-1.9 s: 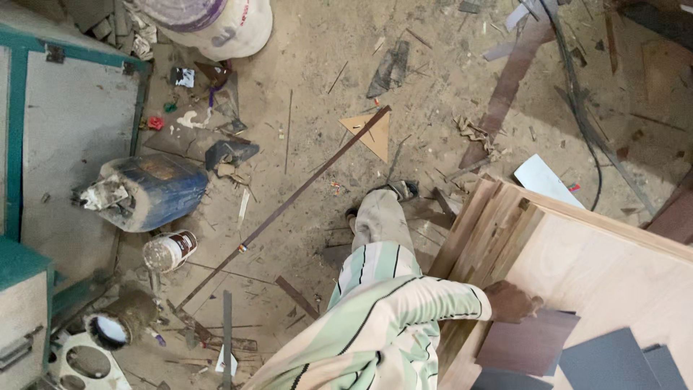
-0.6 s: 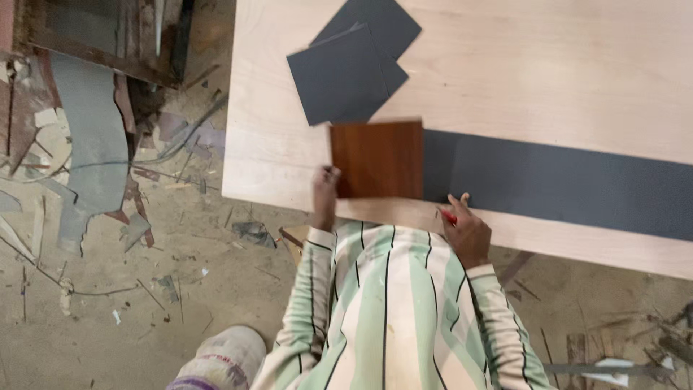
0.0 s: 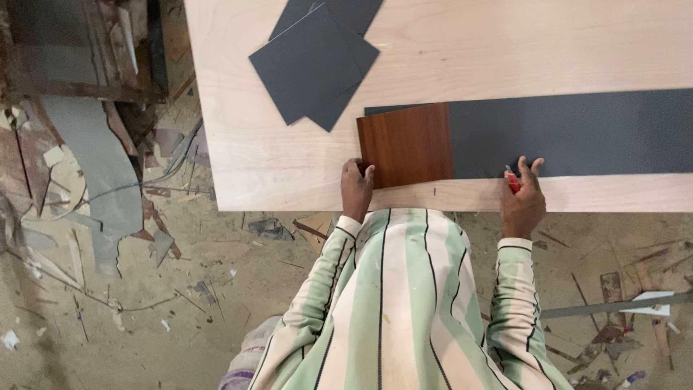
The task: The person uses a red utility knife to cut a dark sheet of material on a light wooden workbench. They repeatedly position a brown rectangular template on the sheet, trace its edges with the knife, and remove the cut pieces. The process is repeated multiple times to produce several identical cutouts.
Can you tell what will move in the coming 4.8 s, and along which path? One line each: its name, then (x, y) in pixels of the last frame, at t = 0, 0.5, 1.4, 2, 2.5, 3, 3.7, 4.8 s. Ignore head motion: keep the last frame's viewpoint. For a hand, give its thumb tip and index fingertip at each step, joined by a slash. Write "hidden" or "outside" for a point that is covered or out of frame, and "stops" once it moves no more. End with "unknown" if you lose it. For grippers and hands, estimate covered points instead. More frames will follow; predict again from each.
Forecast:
brown rectangular template: (405, 145) (391, 156) (366, 163) (364, 163) (373, 161) stops
red utility knife: (512, 181) (500, 192) (473, 203) (474, 204) (446, 206) (421, 196) stops
long dark gray sheet: (552, 134) (592, 147) (482, 146) (516, 145) (487, 121) stops
left hand: (373, 162)/(362, 158) (358, 174)/(352, 167) (335, 175)/(319, 170) (336, 176)/(319, 175) (342, 173)/(324, 174) (344, 172)/(328, 173) (335, 167)/(327, 167) (337, 203)/(330, 173)
right hand: (506, 169)/(525, 153) (494, 188)/(515, 167) (462, 195)/(476, 176) (467, 198)/(479, 178) (437, 197)/(447, 171) (412, 198)/(412, 168) stops

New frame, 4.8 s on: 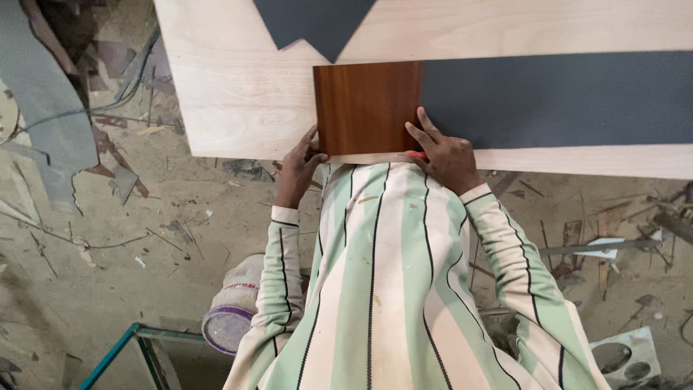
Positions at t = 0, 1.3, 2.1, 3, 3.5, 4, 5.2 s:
left hand: (324, 156)/(316, 123) (339, 91)/(310, 65) (374, 166)/(374, 104) (345, 127)/(315, 104) (321, 102)/(312, 106) (319, 106)/(310, 93) (321, 109)/(310, 98)

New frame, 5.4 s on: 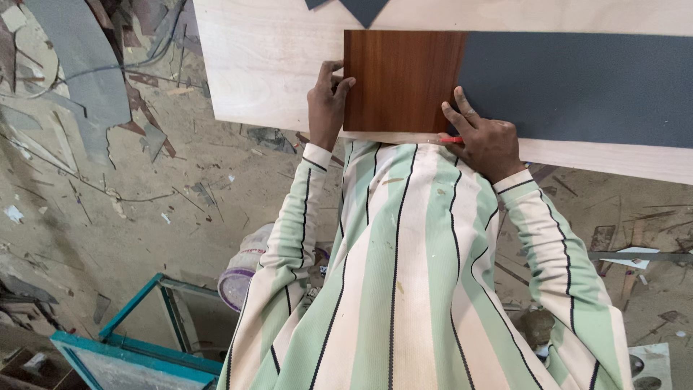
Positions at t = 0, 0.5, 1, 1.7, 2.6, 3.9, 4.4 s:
left hand: (353, 77)/(342, 61) (355, 79)/(344, 21) (355, 80)/(343, 21) (350, 83)/(341, 26) (346, 87)/(335, 30) (348, 76)/(337, 69) (346, 77)/(341, 68)

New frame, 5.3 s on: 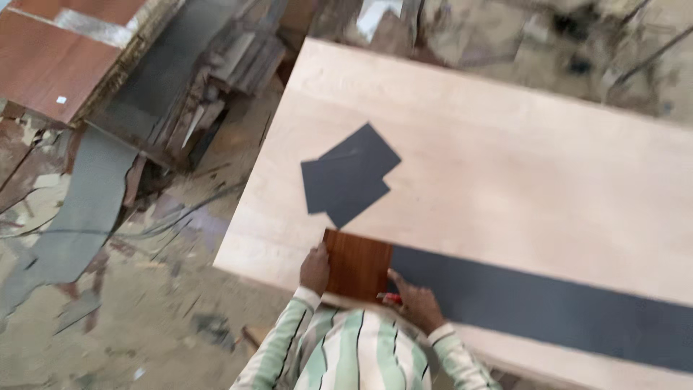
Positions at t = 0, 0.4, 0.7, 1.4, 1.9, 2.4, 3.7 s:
red utility knife: (391, 298) (394, 294) (394, 293) (395, 297) (400, 304) (396, 312) (392, 309)
left hand: (326, 251)/(324, 244) (328, 249)/(324, 241) (328, 247)/(327, 239) (326, 254)/(327, 247) (325, 258)/(327, 253) (334, 270)/(327, 258) (343, 281)/(322, 263)
right hand: (383, 301)/(392, 268) (386, 295)/(396, 264) (387, 298)/(394, 264) (388, 299)/(391, 271) (396, 306)/(394, 276) (391, 313)/(396, 283) (388, 311)/(394, 289)

